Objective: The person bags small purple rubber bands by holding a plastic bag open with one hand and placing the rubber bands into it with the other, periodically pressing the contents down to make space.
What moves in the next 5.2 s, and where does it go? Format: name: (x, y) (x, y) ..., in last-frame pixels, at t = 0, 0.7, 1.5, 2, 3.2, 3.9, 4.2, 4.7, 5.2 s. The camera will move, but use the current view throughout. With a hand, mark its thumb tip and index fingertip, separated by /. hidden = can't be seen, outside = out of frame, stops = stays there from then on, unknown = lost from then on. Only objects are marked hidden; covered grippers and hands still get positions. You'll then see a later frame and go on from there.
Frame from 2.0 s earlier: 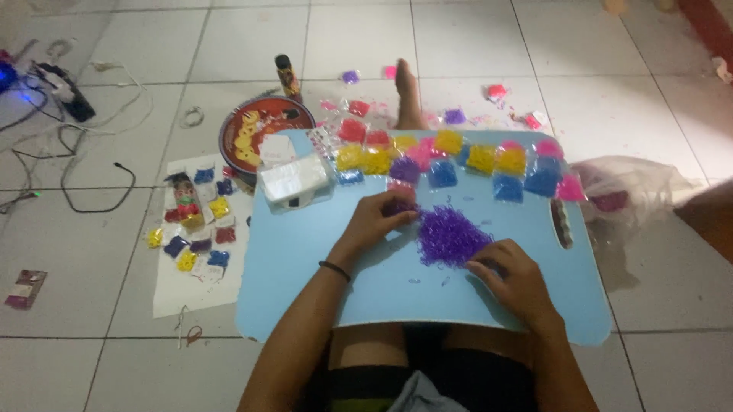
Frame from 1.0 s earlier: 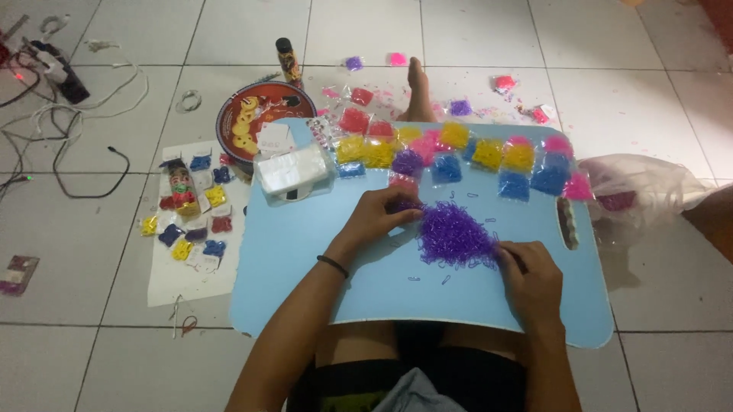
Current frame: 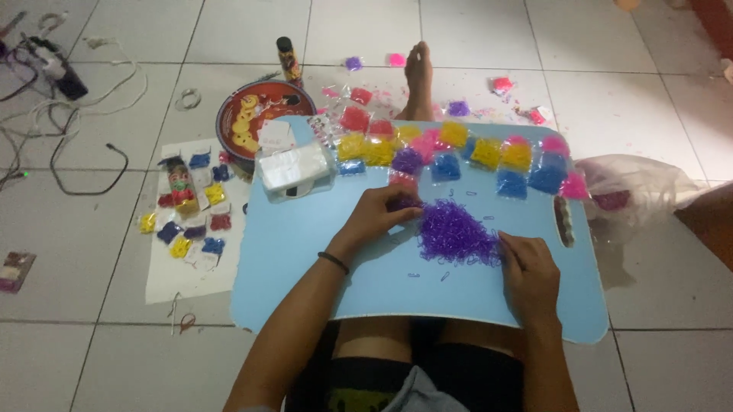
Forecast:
right hand: (504, 245)/(499, 239) (503, 246)/(501, 241) (489, 245)/(497, 237) (508, 242)/(505, 237) (506, 241)/(508, 241) (503, 219)/(504, 213) (484, 186)/(486, 174) (441, 188)/(429, 183) (438, 183)/(429, 181)

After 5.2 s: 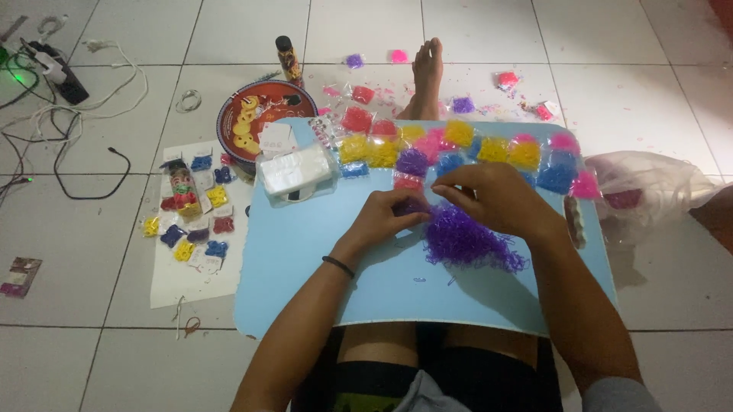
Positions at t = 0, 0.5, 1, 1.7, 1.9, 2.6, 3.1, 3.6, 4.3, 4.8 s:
pile of loose purple rubber bands: (462, 236) (456, 231) (456, 233) (453, 236) (449, 239) (449, 245) (453, 245) stops
right hand: (445, 187)/(436, 185) (470, 215)/(470, 204) (462, 206)/(459, 197) (443, 231)/(448, 211) (428, 247)/(428, 218) (442, 233)/(440, 226) (456, 220)/(446, 219) (458, 220)/(456, 215) (465, 216)/(460, 213) (473, 208)/(466, 205)

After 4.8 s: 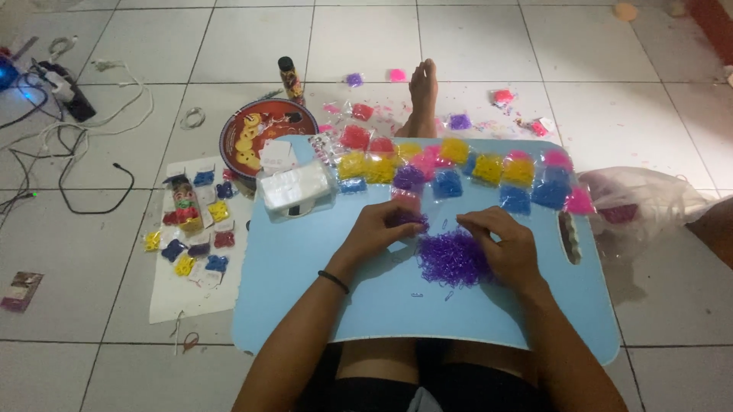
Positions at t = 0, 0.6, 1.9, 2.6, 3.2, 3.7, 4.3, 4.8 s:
right hand: (468, 222)/(462, 219) (441, 211)/(428, 204) (473, 232)/(470, 219) (467, 280)/(496, 242) (469, 271)/(484, 248) (489, 267)/(491, 267) (501, 273)/(500, 263) (502, 272)/(508, 269)

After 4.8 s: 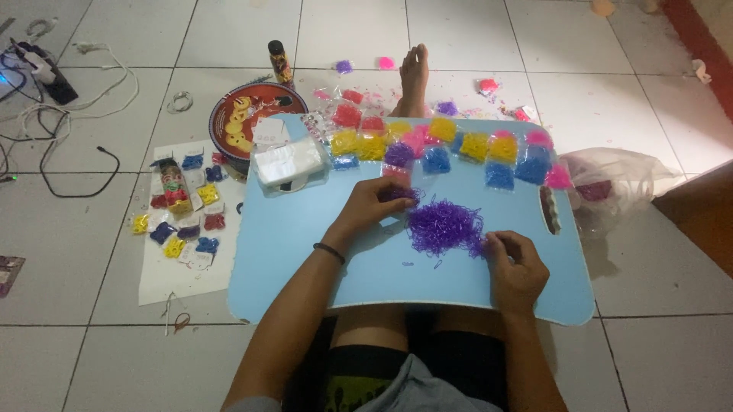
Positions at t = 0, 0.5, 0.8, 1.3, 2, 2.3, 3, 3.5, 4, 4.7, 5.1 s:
right hand: (492, 239)/(496, 236) (495, 239)/(495, 232) (483, 198)/(485, 194) (431, 182)/(420, 177) (416, 193)/(419, 199) (420, 205)/(422, 203) (415, 199)/(415, 195) (420, 197)/(421, 195) (419, 202)/(416, 200) (409, 209)/(407, 203) (437, 179)/(435, 175)

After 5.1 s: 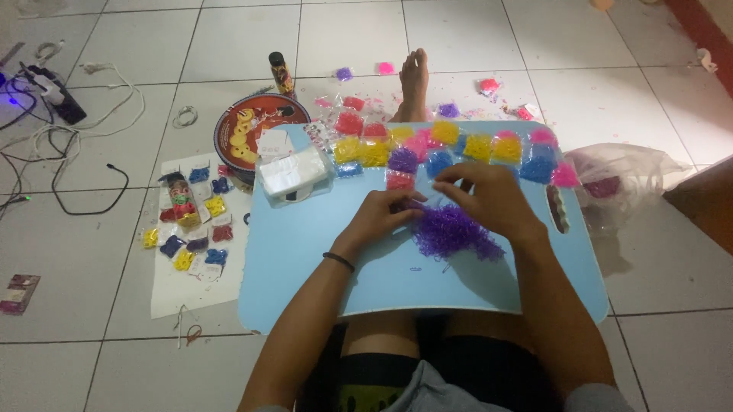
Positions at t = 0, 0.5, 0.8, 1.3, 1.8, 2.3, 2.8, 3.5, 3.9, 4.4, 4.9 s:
small clear bag of purple rubber bands: (405, 205) (405, 192) (404, 191) (399, 188) (399, 189) (399, 190) stops
left hand: (418, 211)/(424, 204) (413, 199)/(416, 186) (413, 202)/(415, 183) (412, 201)/(409, 178) (410, 200)/(407, 186) (414, 201)/(413, 183) stops
right hand: (439, 183)/(437, 179) (483, 247)/(492, 228) (478, 247)/(487, 235) (496, 241)/(492, 238) (497, 242)/(496, 241) (506, 244)/(499, 235) (505, 245)/(506, 240) (510, 244)/(507, 239) (510, 245)/(509, 239) (516, 242)/(512, 234) (491, 217)/(489, 212)

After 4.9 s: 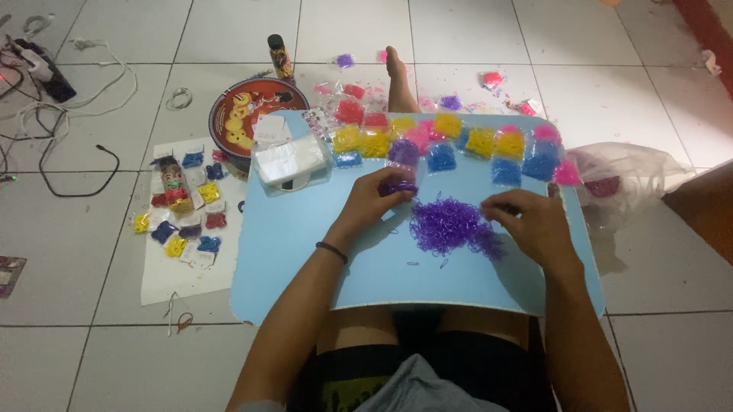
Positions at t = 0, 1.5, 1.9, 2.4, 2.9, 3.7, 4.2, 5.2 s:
right hand: (489, 209)/(487, 205) (419, 164)/(408, 156) (416, 159)/(412, 153) (398, 187)/(407, 188) (395, 195)/(408, 190) (477, 208)/(485, 186) (479, 236)/(486, 228) (501, 232)/(501, 230)

